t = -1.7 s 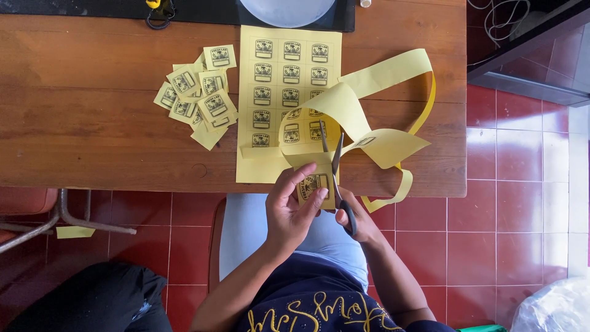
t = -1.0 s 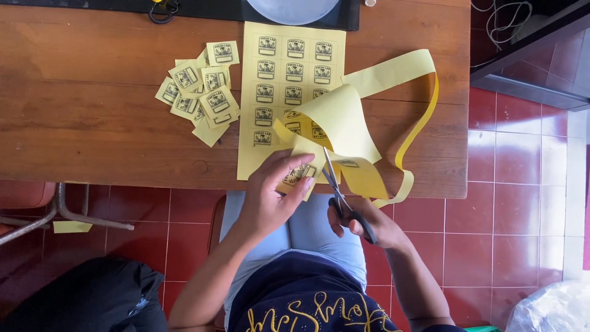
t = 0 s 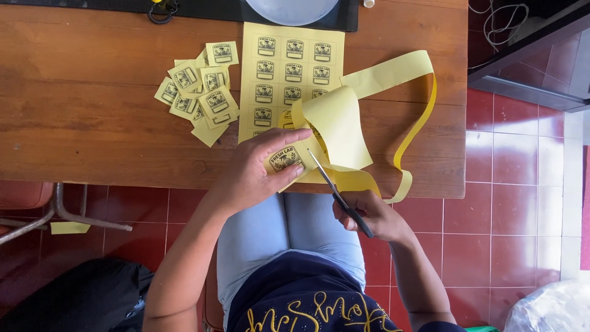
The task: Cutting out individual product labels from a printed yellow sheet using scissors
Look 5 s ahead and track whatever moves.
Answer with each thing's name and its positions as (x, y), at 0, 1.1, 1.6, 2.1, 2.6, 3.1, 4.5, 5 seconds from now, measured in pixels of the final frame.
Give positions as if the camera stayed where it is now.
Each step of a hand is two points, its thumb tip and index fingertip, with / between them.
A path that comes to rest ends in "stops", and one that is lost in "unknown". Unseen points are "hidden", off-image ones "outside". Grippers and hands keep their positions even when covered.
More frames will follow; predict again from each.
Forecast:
black-handled scissors: (337, 195) (335, 191) (333, 191) (334, 189) (332, 188) (331, 185) stops
left hand: (298, 170)/(311, 136) (301, 172)/(312, 130) (300, 172)/(310, 128) (301, 174)/(309, 128) (302, 175)/(315, 125) (302, 176)/(313, 119) (304, 182)/(312, 114) (303, 183)/(312, 109)
right hand: (340, 223)/(334, 223) (340, 220)/(335, 225) (338, 218)/(334, 224) (338, 217)/(334, 222) (335, 214)/(331, 219) (335, 211)/(330, 217) stops

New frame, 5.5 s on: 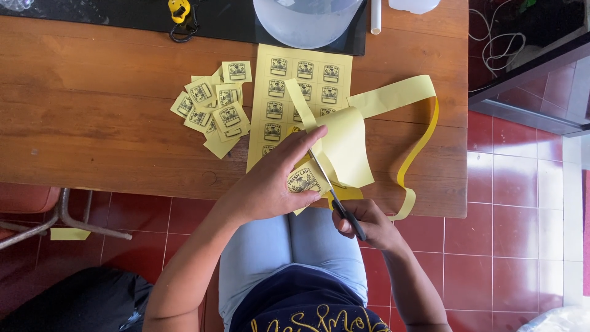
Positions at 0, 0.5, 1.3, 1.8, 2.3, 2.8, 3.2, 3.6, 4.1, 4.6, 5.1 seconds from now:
black-handled scissors: (336, 198) (336, 198) (336, 198) (334, 197) (333, 162) (337, 161) (344, 159) (347, 159) (377, 164) (459, 218) (434, 128)
partly cut yellow label sheet: (339, 152) (339, 152) (339, 153) (338, 154) (320, 156) (321, 156) (322, 155) (323, 154) (327, 156) (342, 131) (332, 150)
small yellow label: hidden hidden hidden (303, 177) (244, 131) (225, 124) (212, 119) stops
left hand: (315, 197)/(326, 125) (315, 198)/(327, 126) (315, 198)/(326, 125) (313, 192)/(325, 119) (250, 135)/(251, 96) (243, 140)/(252, 115) (258, 145)/(282, 142) (258, 140)/(280, 133) (281, 145)/(281, 150) (318, 137)/(321, 138) (328, 174)/(332, 179)
right hand: (339, 225)/(337, 233) (339, 225)/(338, 233) (335, 221)/(338, 232) (331, 219)/(339, 232) (316, 180)/(324, 179) (321, 177)/(326, 178) (322, 173)/(326, 176) (323, 173)/(327, 176) (349, 172)/(349, 176) (407, 202)/(406, 201) (383, 123)/(408, 123)

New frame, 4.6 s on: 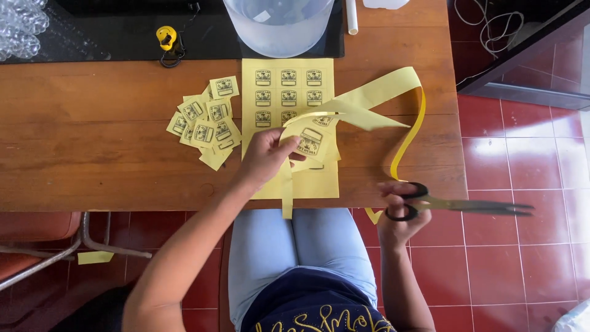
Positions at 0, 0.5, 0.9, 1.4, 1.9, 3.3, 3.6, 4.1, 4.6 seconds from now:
black-handled scissors: (447, 204) (415, 117) (408, 45) (401, 38) (363, 163) (329, 215) stops
partly cut yellow label sheet: (323, 131) (315, 150) (317, 126) (326, 116) (317, 133) (310, 143) (310, 144) (311, 148) (311, 149)
left hand: (299, 139)/(303, 140) (314, 174)/(319, 178) (292, 168)/(285, 181) (286, 168)/(285, 147) (287, 163)/(286, 146) (290, 173)/(282, 138) (295, 187)/(287, 144) (301, 197)/(294, 150) (302, 199)/(294, 151)
right hand: (392, 193)/(395, 192) (365, 119)/(390, 115) (363, 79)/(378, 67) (364, 61)/(383, 48) (333, 159)/(347, 153) (325, 243)/(324, 242) (323, 245)/(322, 246) (327, 244)/(322, 246) (329, 246)/(323, 247)

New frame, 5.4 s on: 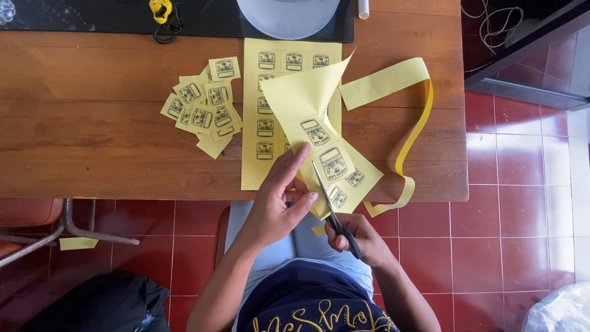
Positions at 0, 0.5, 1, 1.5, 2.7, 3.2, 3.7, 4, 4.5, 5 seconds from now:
black-handled scissors: (332, 209) (331, 208) (330, 205) (328, 202) (326, 202) (325, 201) (325, 198) stops
left hand: (312, 195)/(304, 144) (313, 194)/(304, 142) (313, 193)/(305, 142) (312, 193)/(300, 136) (312, 198)/(300, 136) (312, 200)/(296, 136) (313, 204)/(297, 139) stops
right hand: (337, 242)/(329, 245) (333, 239)/(327, 244) (333, 235)/(323, 240) (328, 230)/(321, 240) (325, 225)/(317, 233) (323, 226)/(318, 234) (328, 224)/(317, 231) (326, 223)/(318, 233) (324, 222)/(324, 232) (327, 220)/(323, 234)

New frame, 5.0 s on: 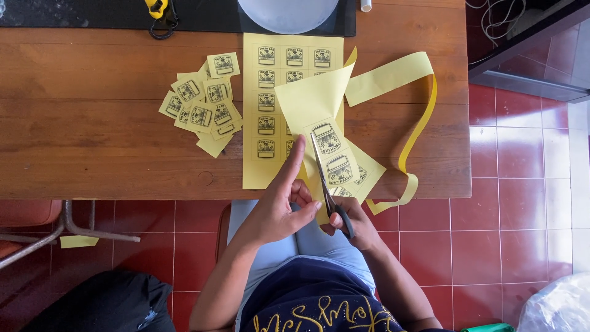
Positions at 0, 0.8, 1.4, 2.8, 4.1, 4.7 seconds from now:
black-handled scissors: (327, 192) (388, 176) (392, 134) (335, 196) (335, 192) (334, 190)
partly cut yellow label sheet: (327, 141) (316, 144) (343, 134) (344, 146) stops
left hand: (315, 205)/(300, 140) (284, 183)/(276, 125) (302, 208)/(309, 194) (303, 167)/(296, 129) (311, 171)/(304, 131) (312, 173)/(307, 130)
right hand: (331, 218)/(326, 231) (351, 200)/(358, 190) (342, 140)/(361, 140) (335, 221)/(334, 224) (333, 216)/(336, 225) (331, 216)/(335, 223)

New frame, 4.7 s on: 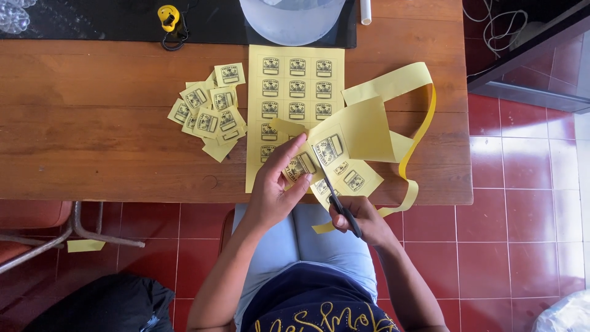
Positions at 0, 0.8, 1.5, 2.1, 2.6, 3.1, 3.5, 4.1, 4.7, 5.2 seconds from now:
black-handled scissors: (334, 195) (332, 193) (333, 190) (331, 186) (326, 173) (325, 170) (324, 166) (322, 157) (321, 141) (331, 146)
partly cut yellow label sheet: (343, 148) (344, 149) (350, 153) (350, 153) (345, 146) (342, 144) (342, 142) (336, 136) (324, 138) (335, 137)
small yellow label: hidden hidden hidden hidden (300, 158) (298, 155) (298, 153) (295, 146) (254, 124) (234, 131)
left hand: (310, 177)/(306, 135) (310, 180)/(305, 136) (312, 181)/(304, 129) (313, 180)/(307, 129) (311, 173)/(307, 123) (308, 172)/(311, 122) (309, 168)/(313, 121) (308, 162)/(309, 115) (258, 130)/(252, 102) (315, 129)/(315, 91)
right hand: (330, 220)/(334, 227) (329, 218)/(332, 225) (330, 216)/(331, 220) (327, 212)/(330, 218) (321, 195)/(323, 202) (319, 192)/(324, 197) (319, 187)/(324, 193) (314, 179)/(321, 184) (311, 161)/(316, 166) (320, 168)/(319, 166)

